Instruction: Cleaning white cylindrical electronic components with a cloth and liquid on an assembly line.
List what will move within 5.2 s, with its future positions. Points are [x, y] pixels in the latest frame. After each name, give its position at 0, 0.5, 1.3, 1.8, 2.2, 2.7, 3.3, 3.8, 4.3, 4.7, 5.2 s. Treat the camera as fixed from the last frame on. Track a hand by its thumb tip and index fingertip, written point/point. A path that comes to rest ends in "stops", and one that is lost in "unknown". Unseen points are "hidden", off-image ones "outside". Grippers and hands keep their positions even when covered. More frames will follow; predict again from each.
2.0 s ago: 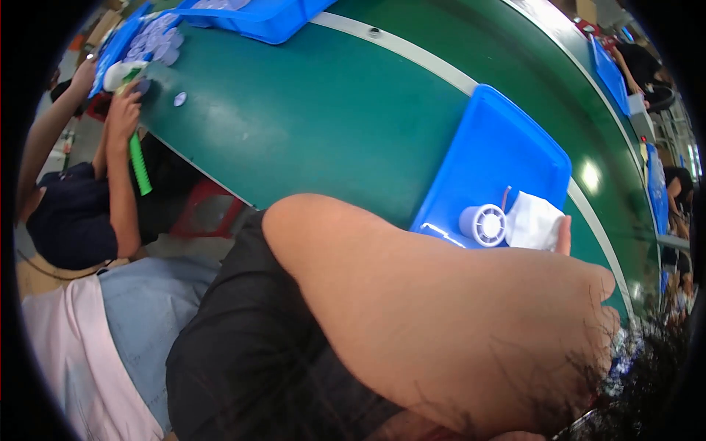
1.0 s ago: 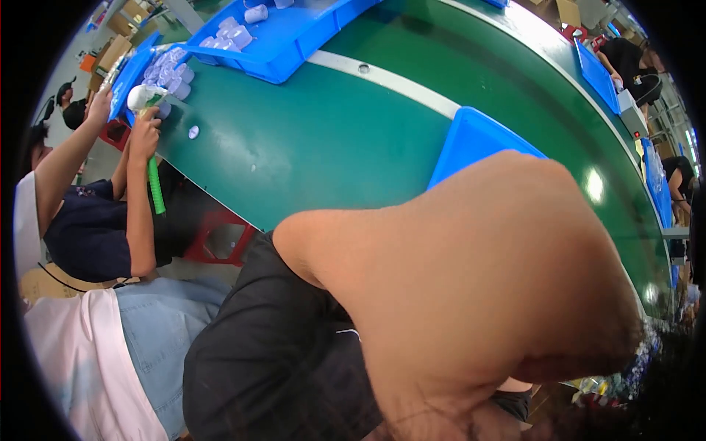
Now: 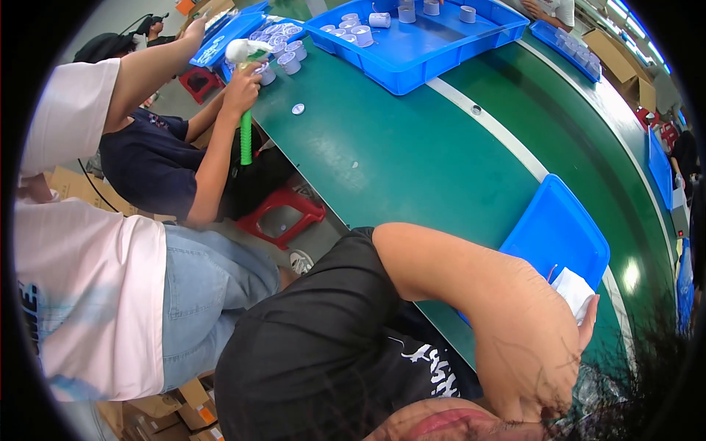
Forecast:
white cloth: [574, 291] [573, 292] [568, 288] [570, 290] [569, 290] [570, 290] [571, 291] [555, 292] [549, 330] [521, 374] [521, 375]
white cylindrical component with wire: hidden hidden hidden hidden hidden hidden [370, 113] [372, 110] [505, 251] [546, 358] [534, 367]
left hand: [514, 397]/[528, 373] [517, 396]/[526, 374] [526, 335]/[546, 323] [550, 361]/[555, 340] [546, 346]/[553, 328] [538, 334]/[553, 315] [528, 384]/[543, 360] [368, 102]/[383, 74] [458, 219]/[473, 183] [509, 352]/[548, 310] [493, 356]/[537, 323]
right hand: [596, 294]/[580, 279] [602, 287]/[582, 276] [596, 286]/[578, 273] [596, 283]/[579, 274] [591, 278]/[574, 267] [589, 276]/[571, 264] [589, 299]/[572, 284] [587, 286]/[571, 272] [578, 338]/[570, 319] [559, 373]/[550, 347] [560, 371]/[552, 349]

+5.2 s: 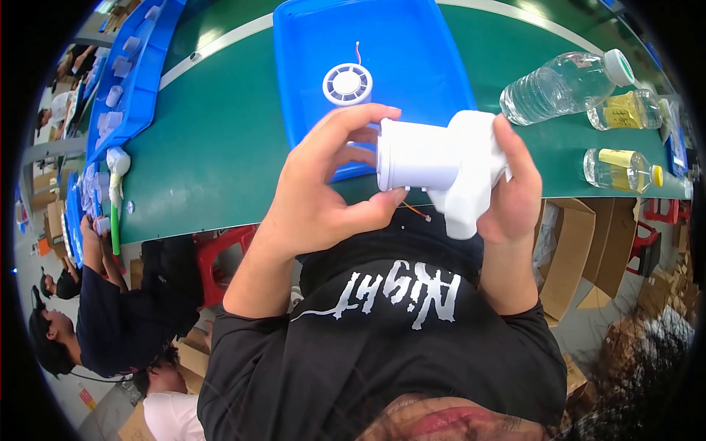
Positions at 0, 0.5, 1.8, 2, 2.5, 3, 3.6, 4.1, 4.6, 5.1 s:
white cloth: [472, 171] [401, 138] [462, 143] [452, 162] [445, 173] [446, 189] [437, 193] [427, 115] [441, 177] [444, 173]
white cylindrical component with wire: [419, 154] [382, 145] [367, 136] [375, 125] [405, 138] [411, 153] [395, 158] [392, 161] [396, 145] [406, 141]
left hand: [396, 190]/[391, 107] [401, 177]/[386, 110] [374, 176]/[351, 100] [379, 164]/[354, 94] [397, 179]/[375, 103] [386, 189]/[387, 112] [380, 195]/[373, 119] [375, 197]/[361, 110] [377, 184]/[362, 100] [382, 176]/[374, 96]
right hand: [514, 119]/[470, 109] [396, 175]/[400, 109] [472, 119]/[441, 121] [501, 135]/[423, 134] [445, 165]/[438, 153] [466, 147]/[439, 150] [451, 140]/[425, 156] [436, 155]/[443, 131] [447, 169]/[434, 154] [453, 148]/[439, 153]

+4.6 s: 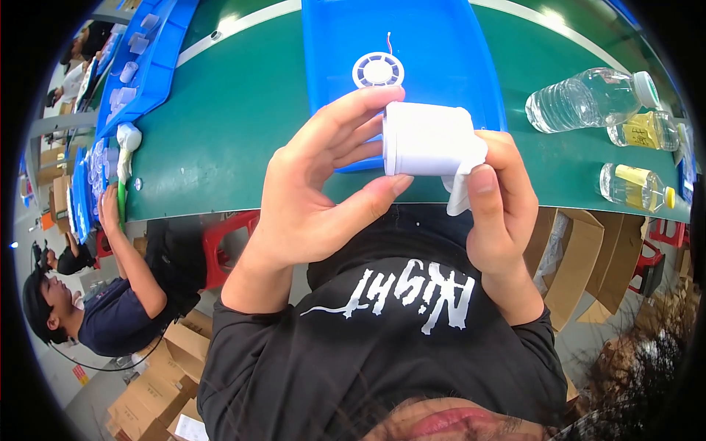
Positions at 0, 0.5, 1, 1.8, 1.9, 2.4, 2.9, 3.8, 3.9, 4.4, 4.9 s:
white cloth: [466, 176] [470, 172] [463, 167] [499, 90] [432, 97] [517, 138] [457, 117] [401, 200] [398, 199] [364, 135] outside
shallow blue tray: [397, 61] [397, 61] [397, 61] [397, 61] [397, 61] [397, 61] [397, 61] [397, 61] [397, 61] [397, 61] outside
white cylindrical component with wire: [378, 72] [378, 72] [378, 72] [378, 72] [378, 72] [378, 72] [378, 72] [378, 72] [378, 72] [378, 72] outside
white cylindrical component with wire: [428, 139] [446, 136] [429, 120] [399, 113] [389, 119] [377, 112] [365, 117] [356, 51] [351, 38] outside outside
left hand: [401, 178]/[393, 90] [406, 169]/[407, 87] [400, 171]/[392, 80] [393, 157]/[376, 72] [394, 161]/[378, 78] [384, 165]/[359, 69] [382, 170]/[359, 74] [360, 128]/[335, 42] [361, 115]/[337, 34] [359, 15]/outside [323, 28]/[309, 11]
right hand: [472, 169]/[460, 152] [481, 148]/[465, 152] [475, 150]/[456, 151] [518, 131]/[503, 94] [439, 156]/[452, 103] [575, 174]/[542, 122] [472, 171]/[477, 129] [422, 174]/[404, 188] [420, 169]/[402, 184] [386, 99]/[361, 105] outside

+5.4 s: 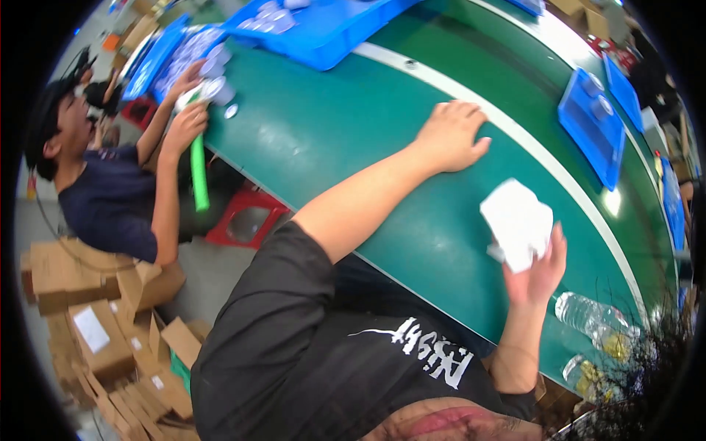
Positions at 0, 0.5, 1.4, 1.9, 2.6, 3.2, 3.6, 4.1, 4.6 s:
white cloth: [516, 224] [464, 295] [453, 296] [521, 284] [510, 288] [464, 371] [558, 321] [522, 320] [541, 325]
white cylindrical component with wire: [221, 93] [221, 93] [397, 175] [491, 249] [495, 289] [503, 302] [534, 293] [525, 294] [529, 306]
left hand: [485, 142]/[482, 118] [315, 80]/[313, 57] [378, 191]/[400, 132] [468, 260]/[486, 212] [479, 305]/[508, 258] [471, 313]/[516, 262] [503, 303]/[530, 247] [492, 294]/[529, 257] [495, 322]/[535, 259]
right hand: [558, 225]/[528, 201] [496, 297]/[477, 278] [482, 296]/[455, 281] [545, 304]/[528, 276] [471, 322]/[514, 265] [540, 326]/[486, 326] [592, 350]/[557, 296] [545, 305]/[527, 301] [528, 330]/[533, 319]

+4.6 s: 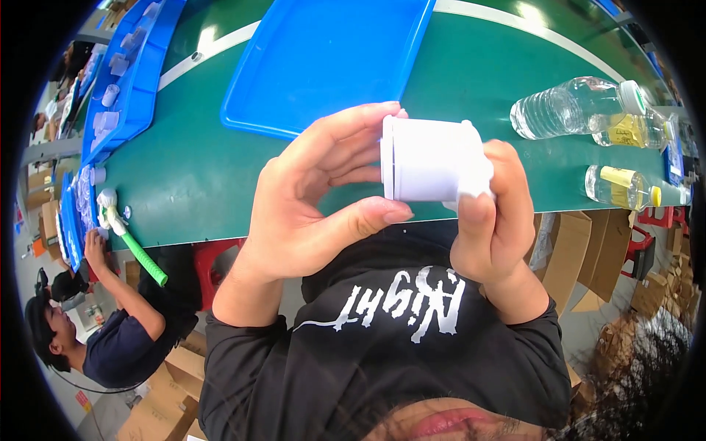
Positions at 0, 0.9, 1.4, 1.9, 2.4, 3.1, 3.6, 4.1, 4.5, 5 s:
white cloth: [474, 171] [453, 183] [393, 135] [482, 167] [471, 148] [475, 159] [426, 128] [446, 113] [464, 144] [478, 124]
shallow blue tray: [328, 61] [328, 61] [328, 61] [328, 61] [328, 61] [328, 61] [328, 61] [328, 61] [328, 61] [328, 78]
white cylindrical component with wire: [425, 160] [426, 179] [420, 175] [413, 171] [416, 175] [391, 165] [396, 142] [408, 111] [314, 84] [416, 160]
left hand: [403, 211]/[386, 99] [372, 191]/[405, 156] [389, 210]/[352, 103] [385, 201]/[373, 115] [398, 204]/[370, 121] [380, 193]/[332, 101] [386, 185]/[337, 92] [383, 151]/[335, 69] [345, 102]/[316, 53] [367, 174]/[355, 156]
right hand: [456, 191]/[460, 170] [457, 119]/[418, 137] [400, 242]/[414, 165] [516, 159]/[470, 124] [485, 175]/[455, 150] [515, 159]/[471, 124] [457, 199]/[447, 135] [455, 182]/[452, 121] [503, 148]/[475, 126] [521, 124]/[491, 102]

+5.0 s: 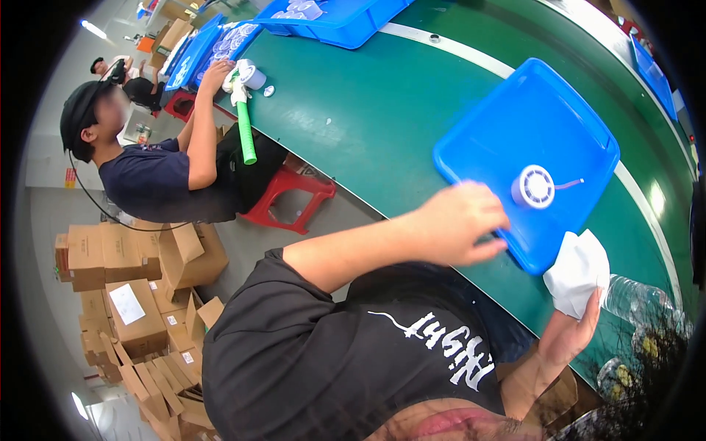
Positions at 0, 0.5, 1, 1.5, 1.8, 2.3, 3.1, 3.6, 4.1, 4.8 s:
white cloth: [577, 272] [587, 298] [571, 298] [558, 314] [553, 317] [563, 324] [537, 318] [470, 379] [573, 329] [555, 321]
shallow blue tray: [529, 163] [538, 195] stops
white cylindrical component with wire: [253, 77] [265, 64] [273, 56] [533, 282] [546, 285] [545, 292] [516, 324] [515, 331] [568, 290] [560, 295]
left hand: [498, 247]/[502, 229] [288, 55]/[271, 50] [275, 58]/[264, 49] [503, 286]/[550, 269] [535, 260]/[549, 246] [515, 301]/[550, 250] [487, 323]/[540, 301] [481, 317]/[544, 288] [528, 295]/[565, 237] [527, 306]/[565, 255]
right hand: [602, 294]/[595, 265] [610, 321]/[606, 295] [589, 311]/[584, 284] [567, 300]/[552, 280] [524, 309]/[546, 307] [585, 338]/[573, 307] [476, 343]/[532, 299] [562, 330]/[488, 320] [584, 344]/[569, 300] [557, 321]/[555, 309]

